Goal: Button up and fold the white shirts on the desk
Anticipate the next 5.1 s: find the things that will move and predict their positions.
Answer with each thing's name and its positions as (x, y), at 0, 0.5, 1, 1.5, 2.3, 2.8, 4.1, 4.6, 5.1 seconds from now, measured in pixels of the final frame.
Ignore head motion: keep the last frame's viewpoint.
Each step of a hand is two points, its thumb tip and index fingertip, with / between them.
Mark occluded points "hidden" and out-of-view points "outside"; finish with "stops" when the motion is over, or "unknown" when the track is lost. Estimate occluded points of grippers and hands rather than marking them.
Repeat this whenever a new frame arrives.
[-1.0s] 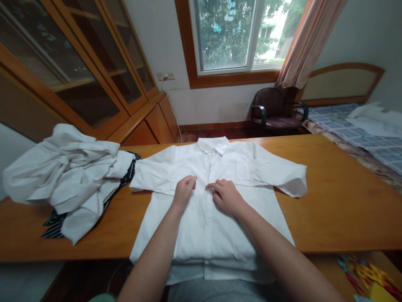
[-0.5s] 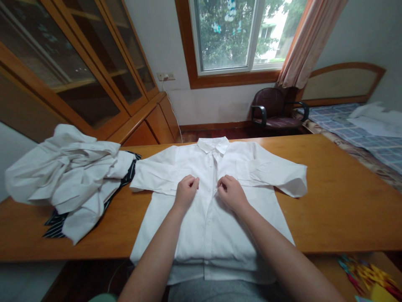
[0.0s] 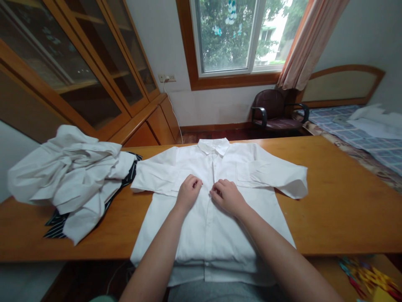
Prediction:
white short-sleeved shirt: (211, 206) (211, 207) (211, 208) (211, 209) (215, 196) stops
left hand: (200, 181)/(201, 187) (202, 184)/(202, 190) (205, 190)/(210, 183) (205, 198)/(208, 184) unknown
right hand: (212, 192)/(214, 193) (220, 187)/(217, 178) (227, 186)/(223, 179) (240, 188)/(235, 179) (230, 175)/(225, 168) (230, 190)/(226, 180) (231, 189)/(227, 185) (215, 198)/(215, 197) (213, 197)/(215, 199)

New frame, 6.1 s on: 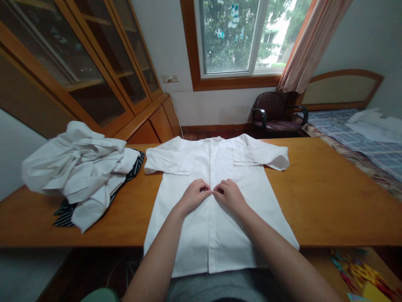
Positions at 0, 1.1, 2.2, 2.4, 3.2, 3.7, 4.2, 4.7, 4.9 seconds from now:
left hand: (212, 192)/(211, 193) (211, 192)/(210, 194) (209, 190)/(210, 193) (209, 191)/(210, 193) (208, 192)/(213, 193) (209, 190)/(213, 191) (207, 189)/(212, 188) (208, 188)/(210, 177) (208, 184)/(209, 173)
right hand: (214, 192)/(215, 194) (214, 192)/(215, 194) (215, 194)/(213, 195) (214, 193)/(213, 196) (221, 191)/(216, 192) (220, 192)/(219, 191) (222, 184)/(219, 181) (226, 194)/(223, 184) (226, 189)/(223, 179)

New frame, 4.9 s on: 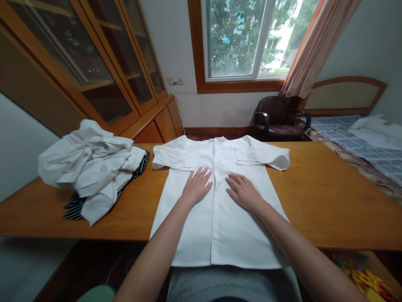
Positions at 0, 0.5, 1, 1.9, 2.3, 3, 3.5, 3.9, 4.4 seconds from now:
white short-sleeved shirt: (216, 189) (215, 178) stops
left hand: (211, 183)/(213, 173) (208, 173)/(210, 166) (212, 191)/(212, 194) (212, 202)/(210, 204) stops
right hand: (229, 189)/(226, 179) (226, 179)/(224, 171) (227, 177)/(225, 170) (215, 204)/(215, 203) stops

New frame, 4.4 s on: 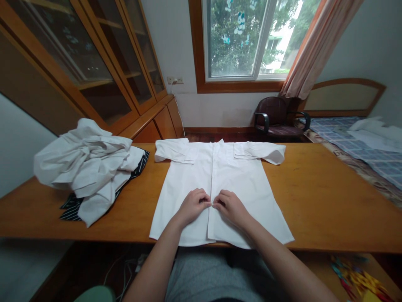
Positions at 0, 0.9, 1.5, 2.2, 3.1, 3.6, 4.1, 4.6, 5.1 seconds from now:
white short-sleeved shirt: (214, 180) (214, 180) (214, 181) (214, 181) (214, 181) (214, 188) (216, 210) (217, 210) (220, 207)
left hand: (210, 203)/(210, 205) (213, 204)/(211, 206) (210, 203)/(211, 205) (210, 203)/(211, 206) (209, 205)/(211, 207) (209, 213)/(212, 215) (213, 257)/(216, 260) (210, 197)/(211, 195) (214, 189)/(211, 187)
right hand: (214, 204)/(214, 207) (214, 204)/(215, 207) (215, 206)/(214, 207) (217, 204)/(215, 204) (225, 193)/(220, 192) (222, 209)/(217, 201) (224, 189)/(219, 186) (219, 187)/(220, 188) (252, 182)/(253, 176)

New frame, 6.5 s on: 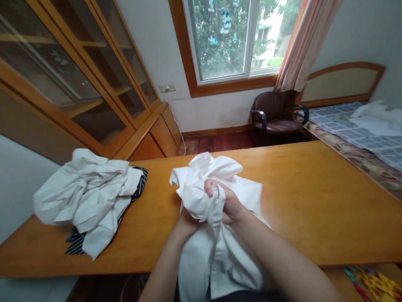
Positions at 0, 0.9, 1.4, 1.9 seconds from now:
white short-sleeved shirt: (217, 214) (160, 169) (208, 204) (204, 202)
right hand: (209, 193)/(211, 194) (235, 189)/(234, 186) (223, 201)/(220, 188) (211, 210)/(206, 204)

